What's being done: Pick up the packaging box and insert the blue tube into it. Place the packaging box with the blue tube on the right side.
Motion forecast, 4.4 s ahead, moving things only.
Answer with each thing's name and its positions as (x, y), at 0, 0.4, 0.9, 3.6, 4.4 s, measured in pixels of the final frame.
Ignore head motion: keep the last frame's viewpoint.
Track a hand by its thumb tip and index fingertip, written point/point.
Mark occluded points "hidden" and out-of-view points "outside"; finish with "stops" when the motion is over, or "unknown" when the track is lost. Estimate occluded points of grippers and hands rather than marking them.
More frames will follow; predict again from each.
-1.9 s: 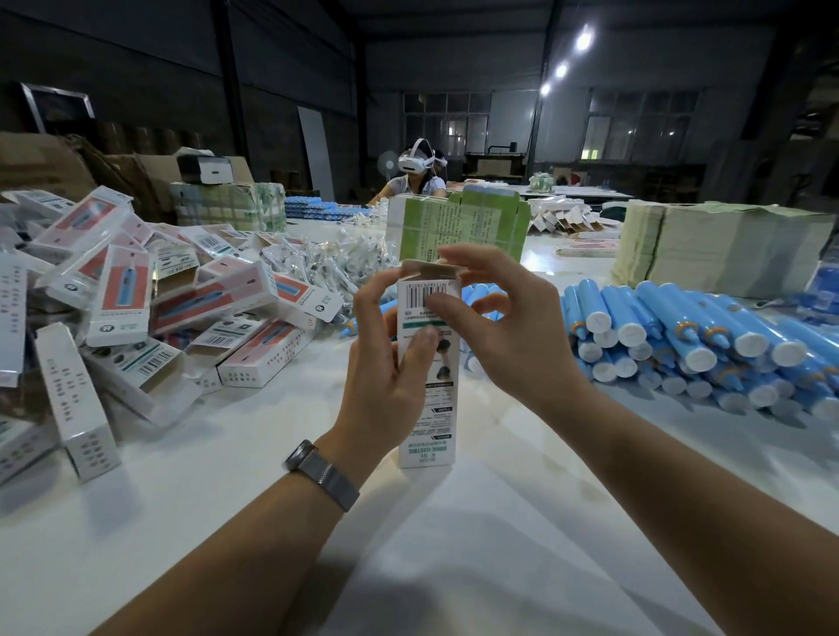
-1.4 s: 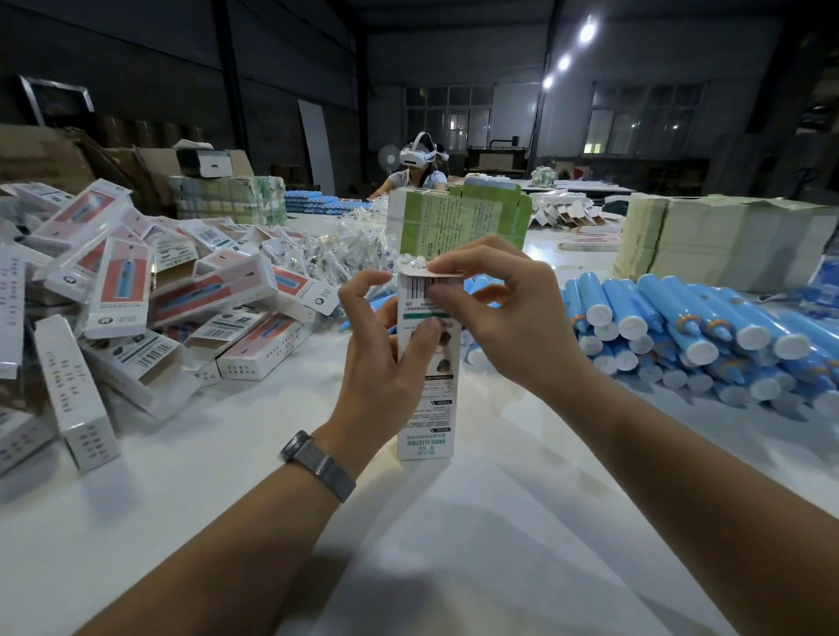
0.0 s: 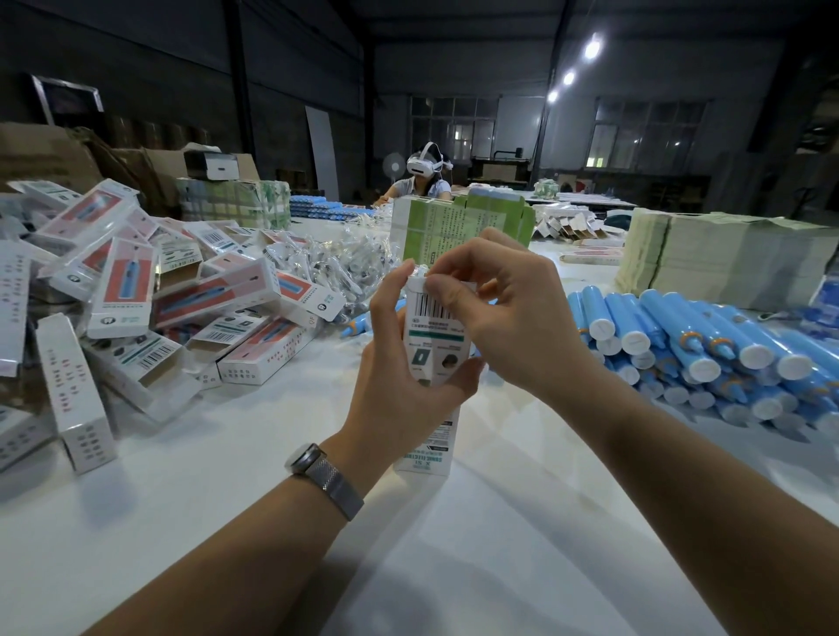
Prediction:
white printed packaging box: (433, 371) (436, 369) (433, 372) outside hidden

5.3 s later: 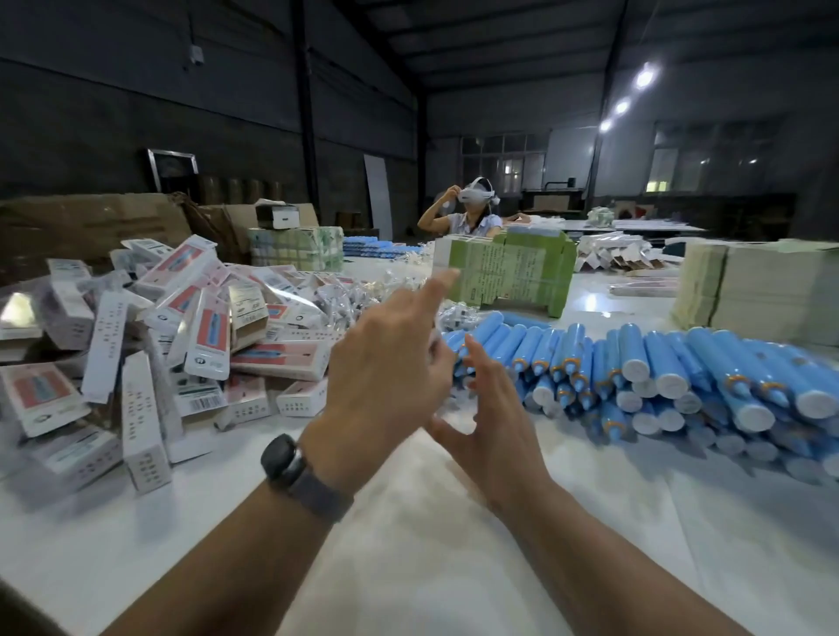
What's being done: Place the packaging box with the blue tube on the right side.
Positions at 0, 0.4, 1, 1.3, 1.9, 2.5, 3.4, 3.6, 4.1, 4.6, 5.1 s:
white printed packaging box: hidden (483, 375) (406, 359) (413, 365) (432, 369) (418, 361) (437, 354) (440, 360) (428, 356) (330, 344) (320, 332)
blue tube with orange ring: hidden hidden hidden hidden (631, 321) (491, 230) (517, 259) (493, 273) hidden hidden hidden
left hand: (441, 337)/(453, 268) (498, 364)/(506, 313) (449, 363)/(392, 335) (456, 372)/(400, 338) (450, 374)/(431, 350) (428, 357)/(404, 339) (451, 372)/(422, 345) (456, 376)/(430, 349) (441, 368)/(417, 345) (341, 345)/(314, 330) (331, 340)/(306, 328)
right hand: (421, 414)/(462, 338) (437, 408)/(453, 388) (449, 417)/(439, 356) (592, 366)/(602, 329) (645, 311)/(632, 281) (523, 252)/(512, 262) (471, 286)/(551, 204) (449, 302)/(530, 200) (445, 328)/(438, 324) (392, 385)/(379, 372) (357, 369)/(360, 357)

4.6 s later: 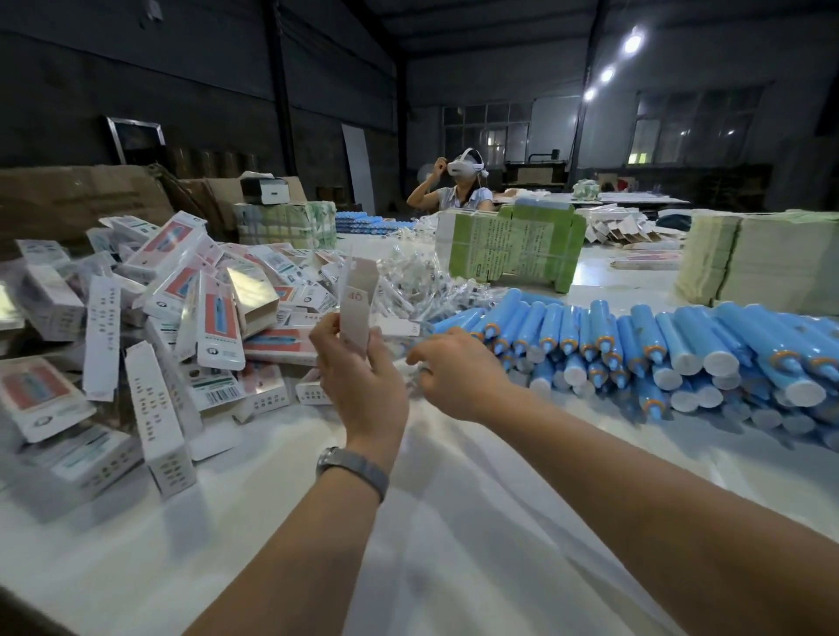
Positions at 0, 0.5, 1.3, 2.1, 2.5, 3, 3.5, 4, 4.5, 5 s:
white printed packaging box: (358, 328) (346, 315) (409, 320) (484, 343) (494, 357) (501, 389) (495, 391) (493, 394) (500, 403) (503, 405)
left hand: (370, 329)/(340, 314) (359, 324)/(331, 312) (422, 328)/(397, 322) (495, 355)/(473, 332) (510, 350)/(468, 305) (482, 339)/(482, 290) (473, 343)/(481, 297) (471, 346)/(485, 305) (478, 340)/(488, 295) (480, 337)/(494, 296)
right hand: (421, 369)/(405, 355) (376, 353)/(377, 340) (477, 251)/(471, 258) (494, 290)/(504, 289) (503, 325)/(518, 271) (497, 344)/(541, 291) (490, 349)/(530, 289) (490, 351)/(513, 318) (491, 350)/(541, 267) (494, 348)/(502, 310)

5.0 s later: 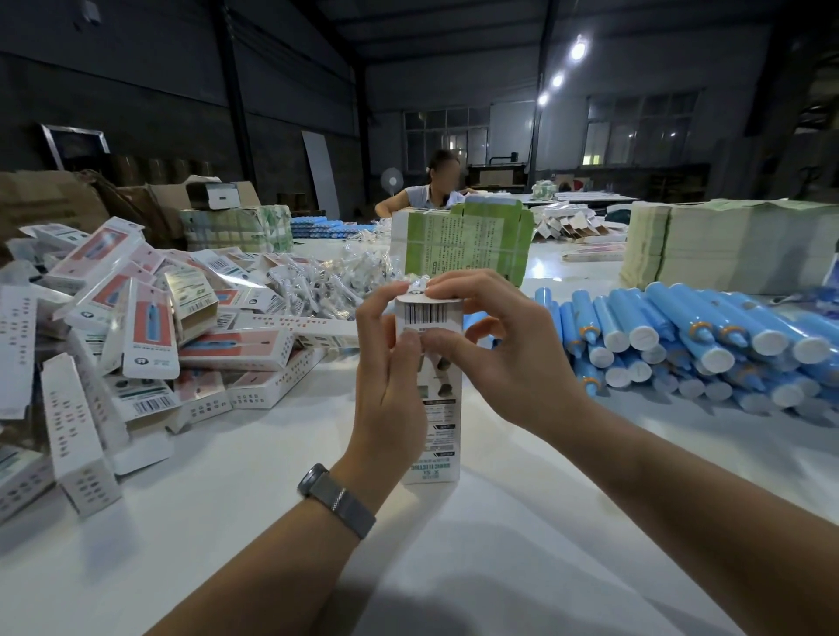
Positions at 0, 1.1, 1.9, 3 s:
left hand: (408, 322)/(415, 278) (410, 299)/(426, 296) (410, 308)/(418, 277) (412, 307)/(421, 293)
right hand: (421, 332)/(426, 294) (437, 305)/(428, 298) (428, 294)/(423, 288) (423, 297)/(443, 291)

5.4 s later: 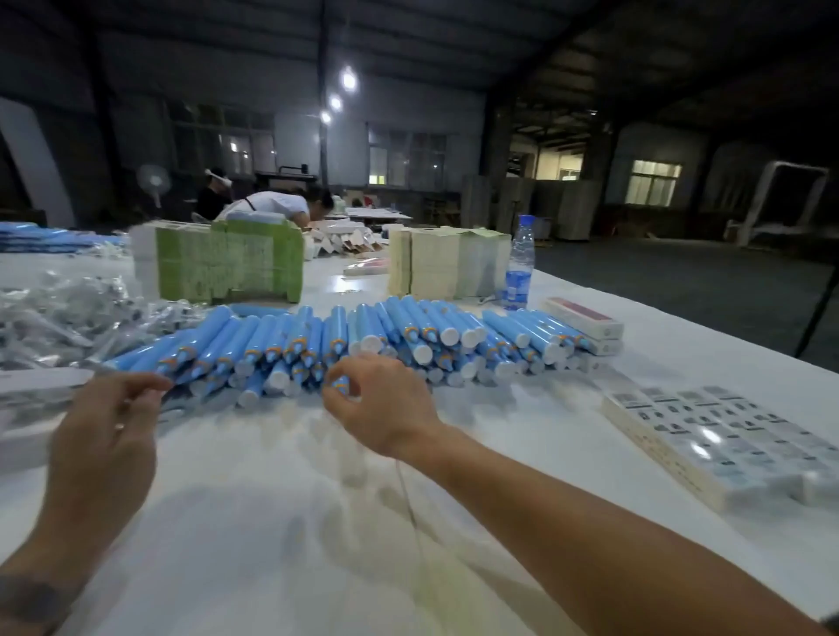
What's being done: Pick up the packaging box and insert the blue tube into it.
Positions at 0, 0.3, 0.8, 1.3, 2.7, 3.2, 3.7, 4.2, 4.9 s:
white printed packaging box: outside outside outside outside (62, 386) (42, 393) (41, 393) (74, 396) outside
blue tube with orange ring: hidden hidden hidden hidden (325, 320) (266, 286) (185, 244) (139, 300) hidden

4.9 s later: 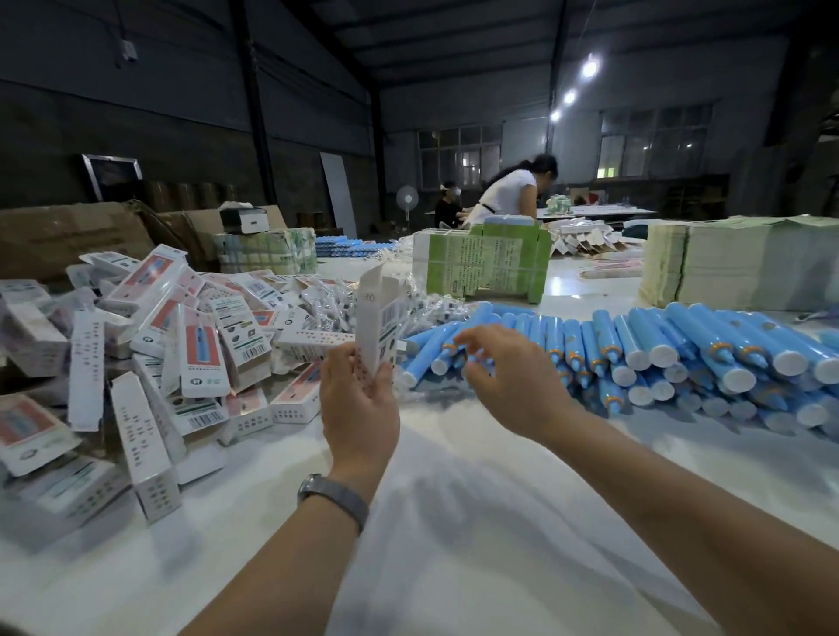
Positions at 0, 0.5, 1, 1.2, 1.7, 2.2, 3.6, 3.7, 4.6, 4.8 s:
white printed packaging box: (378, 334) (389, 340) (432, 354) (445, 361) (445, 361) (454, 370) (454, 385) stops
left hand: (383, 361)/(363, 354) (388, 364)/(369, 352) (439, 369)/(425, 361) (448, 376)/(432, 368) (449, 376)/(434, 364) (462, 383)/(448, 369) (457, 355)/(443, 312) (458, 358)/(443, 307) (456, 355)/(441, 308) (457, 359)/(435, 302)
right hand: (472, 357)/(455, 335) (436, 394)/(417, 374) (478, 265)/(491, 227) (479, 271)/(485, 236) (465, 300)/(474, 299) (460, 302)/(476, 273) (451, 316)/(463, 303) (452, 317)/(464, 309) (450, 320)/(461, 317) (446, 319)/(476, 293)

